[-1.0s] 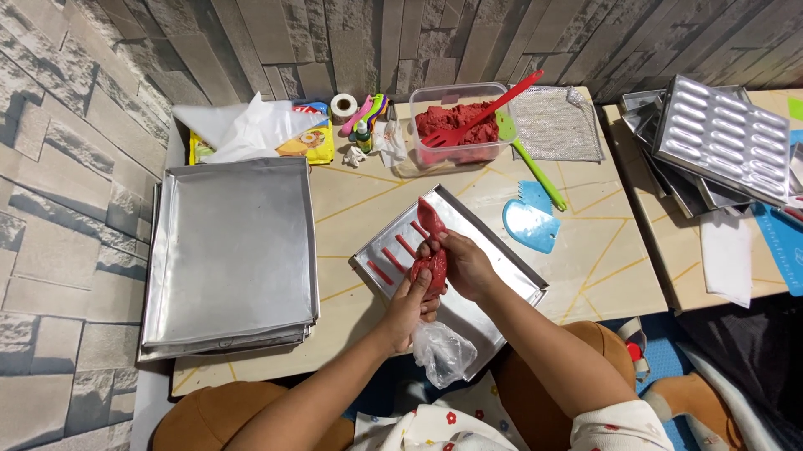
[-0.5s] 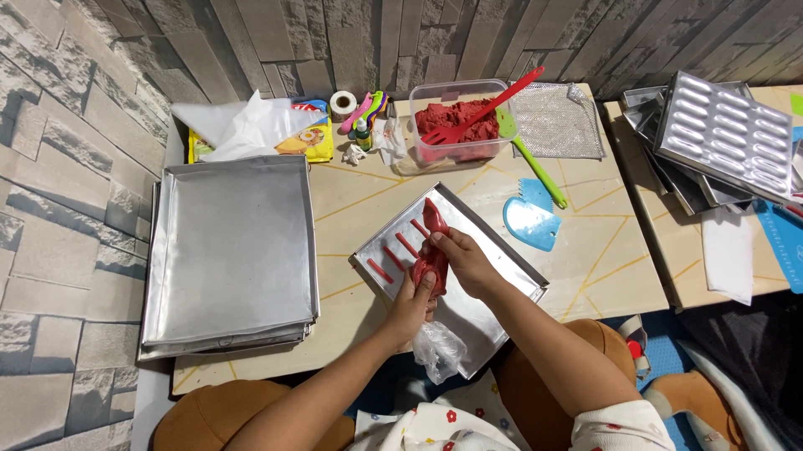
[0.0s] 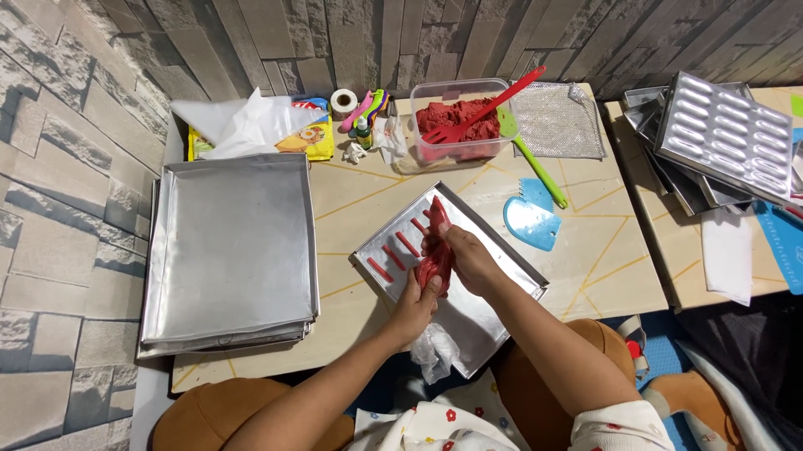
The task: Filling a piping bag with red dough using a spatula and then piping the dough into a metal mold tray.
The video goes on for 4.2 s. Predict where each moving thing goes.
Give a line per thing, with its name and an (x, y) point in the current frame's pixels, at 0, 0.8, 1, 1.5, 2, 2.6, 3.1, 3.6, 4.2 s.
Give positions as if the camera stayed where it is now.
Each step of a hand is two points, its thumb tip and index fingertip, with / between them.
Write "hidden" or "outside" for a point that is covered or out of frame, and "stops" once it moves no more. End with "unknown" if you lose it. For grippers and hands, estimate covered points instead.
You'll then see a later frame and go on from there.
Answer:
clear piping bag of red dough: (435, 262) (441, 269) (444, 267) (459, 269) (466, 263) (464, 258) (466, 258) (470, 262) (475, 269)
left hand: (436, 275)/(435, 278) (441, 281)/(440, 279) (444, 286)/(443, 282) (448, 296)/(451, 292) (459, 290)/(456, 279) (464, 283)/(459, 273) (465, 284)/(458, 274) (469, 289)/(461, 277) (474, 296)/(466, 284)
right hand: (438, 221)/(425, 236) (439, 226)/(429, 234) (441, 229)/(435, 232) (458, 225)/(462, 220) (455, 220)/(459, 218) (453, 218)/(457, 217) (454, 221)/(457, 214) (457, 226)/(461, 217) (463, 227)/(466, 221)

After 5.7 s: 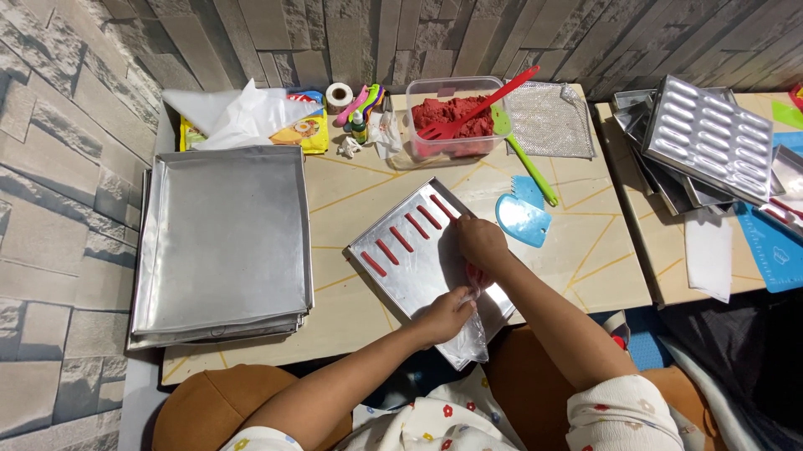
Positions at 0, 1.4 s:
clear piping bag of red dough: (476, 274) (458, 274)
left hand: (476, 301)/(471, 292) (441, 305)/(443, 307)
right hand: (467, 228)/(469, 229) (452, 228)/(450, 230)

